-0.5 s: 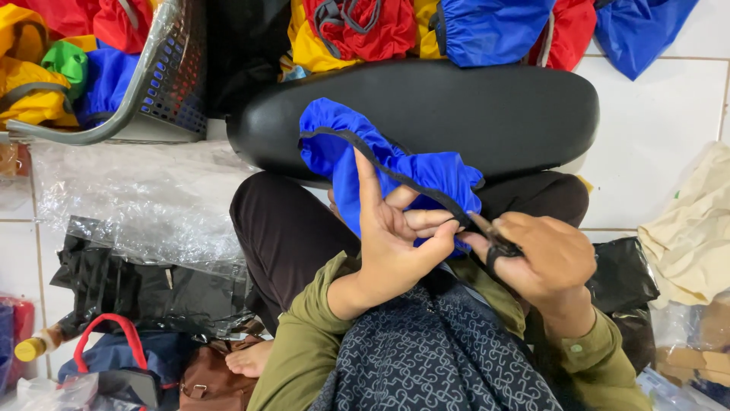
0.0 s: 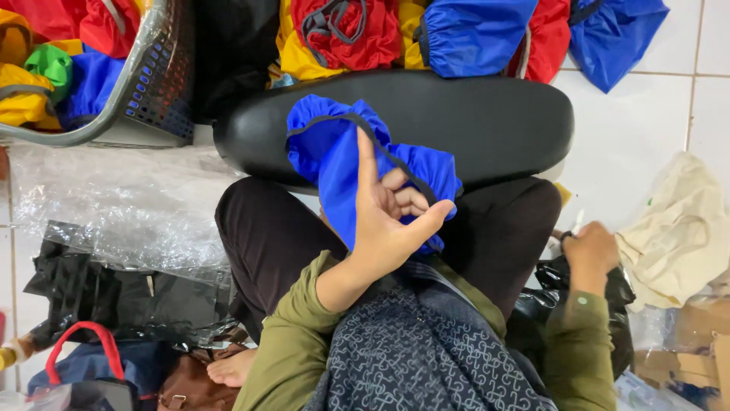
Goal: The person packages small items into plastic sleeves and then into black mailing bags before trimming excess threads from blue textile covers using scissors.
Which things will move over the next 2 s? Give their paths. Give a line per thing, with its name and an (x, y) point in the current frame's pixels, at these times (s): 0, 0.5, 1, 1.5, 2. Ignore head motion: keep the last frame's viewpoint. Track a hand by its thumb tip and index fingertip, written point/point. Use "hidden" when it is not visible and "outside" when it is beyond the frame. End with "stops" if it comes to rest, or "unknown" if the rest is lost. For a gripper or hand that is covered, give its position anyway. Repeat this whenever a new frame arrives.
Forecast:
blue fabric cover with dark trim: (365, 171) (410, 109) (388, 130) (382, 134) (376, 142)
left hand: (447, 203)/(363, 129) (340, 156)/(273, 104) (301, 148)/(285, 127) (290, 147)/(287, 148) (315, 156)/(324, 150)
right hand: (561, 233)/(579, 240) (535, 226)/(536, 227) (567, 201)/(568, 199) (361, 207)/(355, 168) (412, 189)/(411, 179)

